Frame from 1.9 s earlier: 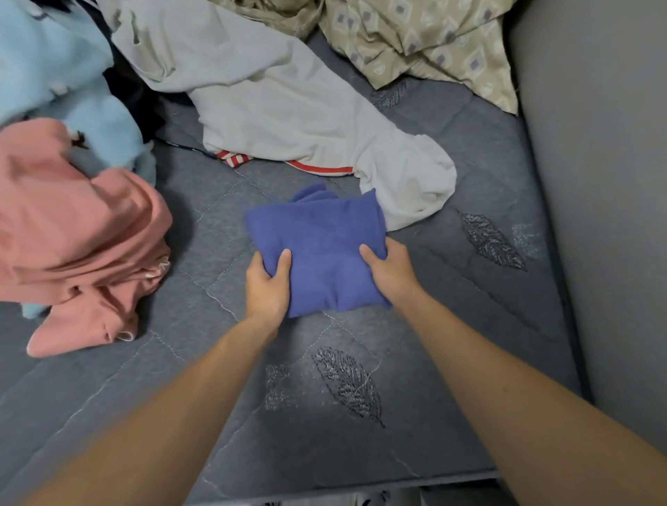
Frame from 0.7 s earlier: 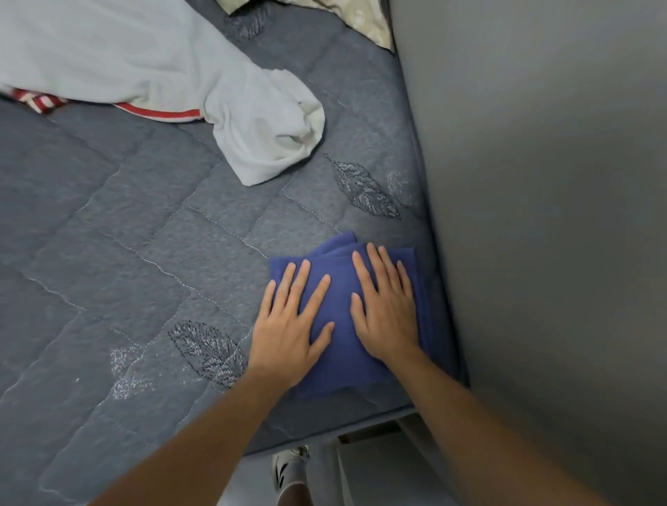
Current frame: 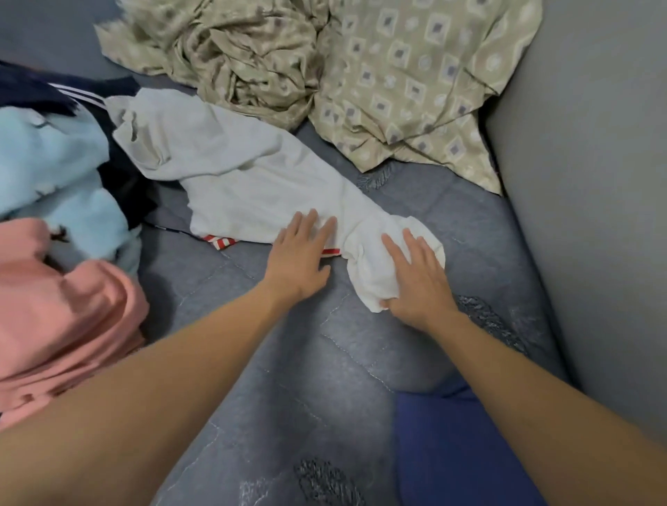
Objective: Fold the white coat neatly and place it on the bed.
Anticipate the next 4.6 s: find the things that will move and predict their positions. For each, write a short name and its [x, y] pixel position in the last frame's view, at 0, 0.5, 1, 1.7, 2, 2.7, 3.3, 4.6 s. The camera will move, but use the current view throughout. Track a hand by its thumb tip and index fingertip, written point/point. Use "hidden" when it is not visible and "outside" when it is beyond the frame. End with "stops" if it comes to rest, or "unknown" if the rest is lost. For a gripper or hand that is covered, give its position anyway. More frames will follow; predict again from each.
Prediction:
white hooded coat with red stripes: [271, 183] [274, 196] [312, 193] [235, 161] [225, 363] [111, 346] [25, 138] hidden
left hand: [327, 265]/[328, 217] [299, 250]/[297, 261] outside unknown
right hand: [382, 301]/[388, 237] [418, 267]/[420, 243] unknown

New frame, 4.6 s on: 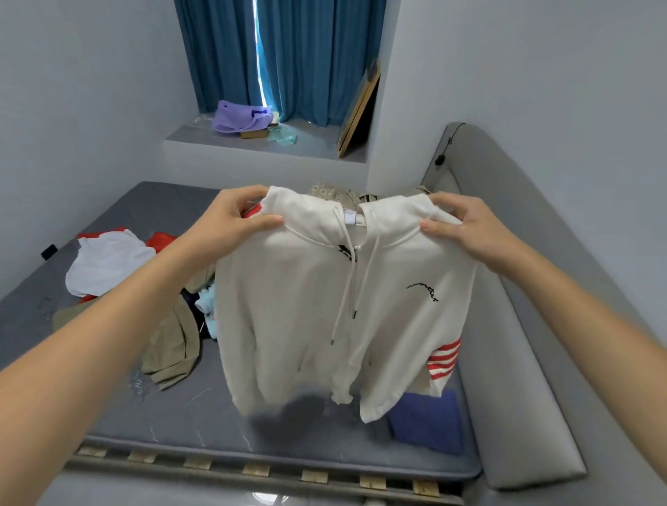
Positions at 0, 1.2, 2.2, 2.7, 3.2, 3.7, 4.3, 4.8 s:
white hooded coat with red stripes: [339, 303] [365, 330] [353, 344] [353, 347] [351, 343] stops
left hand: [284, 219]/[292, 204] [345, 270]/[348, 262] [347, 305]/[344, 293] [342, 327]/[338, 313] [320, 395]/[307, 381] [299, 418]/[307, 400] [302, 414]/[304, 408] [287, 403]/[285, 398]
right hand: [420, 223]/[412, 209] [400, 277]/[394, 268] [367, 308]/[367, 299] [372, 327]/[373, 317] [378, 400]/[380, 382] [392, 417]/[387, 398] [396, 419]/[388, 393] [405, 420]/[406, 405]

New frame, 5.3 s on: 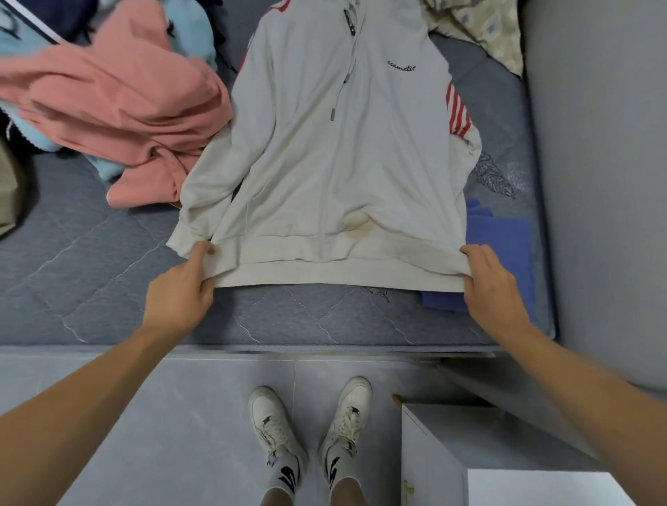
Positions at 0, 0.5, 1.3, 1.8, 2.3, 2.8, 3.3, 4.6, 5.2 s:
white hooded coat with red stripes: [339, 141] [344, 156] [345, 162] [345, 162] [345, 162] [338, 158] [343, 155] [347, 148] [358, 132]
left hand: [203, 280]/[205, 256] [214, 301]/[214, 275] [277, 298]/[291, 271] [353, 204]/[346, 173] [384, 157]/[381, 130] [462, 129]/[450, 91] [434, 119]/[436, 87] [467, 94]/[457, 104] [456, 49]/[453, 58]
right hand: [473, 277]/[463, 258] [472, 307]/[466, 265] [434, 295]/[403, 267] [389, 216]/[392, 185] [403, 150]/[407, 118] [461, 115]/[455, 118] [460, 106]/[453, 109] [501, 79]/[501, 101] [508, 71]/[506, 71]

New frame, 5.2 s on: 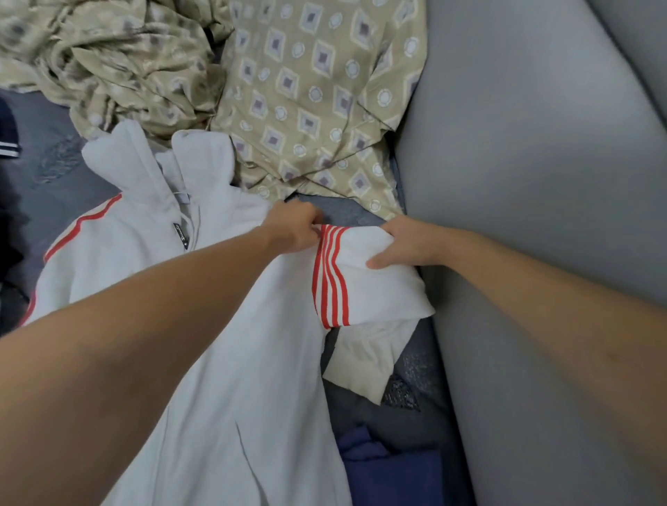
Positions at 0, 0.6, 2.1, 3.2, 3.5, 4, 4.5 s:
white hooded coat with red stripes: [203, 349] [185, 360] [190, 368] [173, 400] [175, 394] [180, 411] [190, 408]
left hand: [314, 226]/[315, 231] [342, 266]/[328, 240] [392, 262]/[392, 274] [324, 311]/[319, 309] [292, 311]/[303, 330] [235, 361]/[221, 333] [139, 343]/[161, 354]
right hand: [369, 266]/[372, 257] [361, 266]/[381, 260] [443, 298]/[445, 270] [352, 284]/[326, 274] [334, 325]/[316, 312] [246, 301]/[277, 316] [276, 315]/[285, 322]

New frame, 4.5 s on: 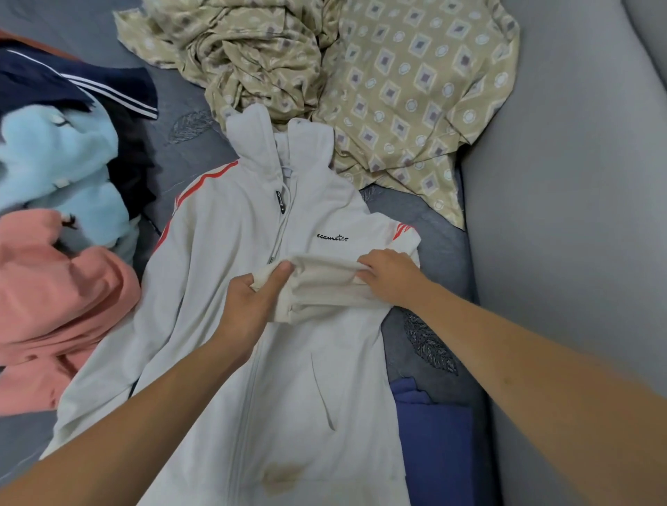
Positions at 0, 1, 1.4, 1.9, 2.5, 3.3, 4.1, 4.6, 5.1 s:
white hooded coat with red stripes: [281, 334] [262, 330] [248, 335] [247, 329] [229, 343] [209, 366] [170, 368] [159, 343] [77, 321]
left hand: [286, 264]/[294, 277] [149, 271]/[158, 280] [144, 286]/[146, 303] [84, 409]/[68, 398] [44, 441]/[58, 441] [39, 476]/[35, 467] outside outside outside
right hand: [361, 273]/[368, 279] [327, 249]/[328, 240] [150, 292]/[143, 271] [165, 322]/[155, 306] [112, 379]/[86, 363] [98, 407]/[101, 397] [61, 355]/[50, 357] [15, 300]/[49, 275] outside

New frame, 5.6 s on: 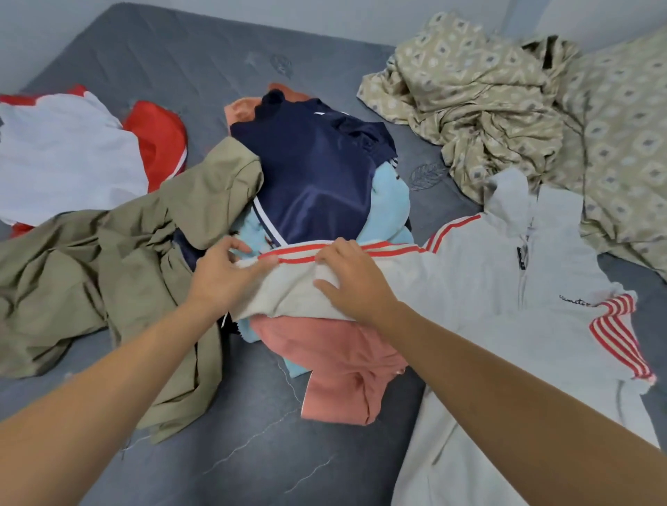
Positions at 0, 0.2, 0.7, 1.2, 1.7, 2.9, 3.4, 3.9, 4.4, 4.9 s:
white hooded coat with red stripes: [516, 355] [517, 355] [531, 382] [539, 372] [537, 354] [499, 331] [497, 321] [483, 326] [490, 339] [492, 362]
left hand: [274, 256]/[253, 256] [252, 279]/[244, 277] [464, 328]/[469, 309] [480, 328]/[477, 335] [404, 266]/[379, 272] [445, 268]/[434, 255] [426, 232]/[425, 232] [456, 284]/[446, 258] [477, 386]/[469, 349] [473, 453]/[461, 410]
right hand: [317, 282]/[321, 264] [328, 291]/[325, 270] [474, 333]/[468, 309] [502, 326]/[505, 329] [442, 273]/[450, 283] [457, 276]/[447, 267] [474, 228]/[477, 227] [458, 272]/[452, 256] [502, 372]/[494, 362] [523, 447]/[533, 438]

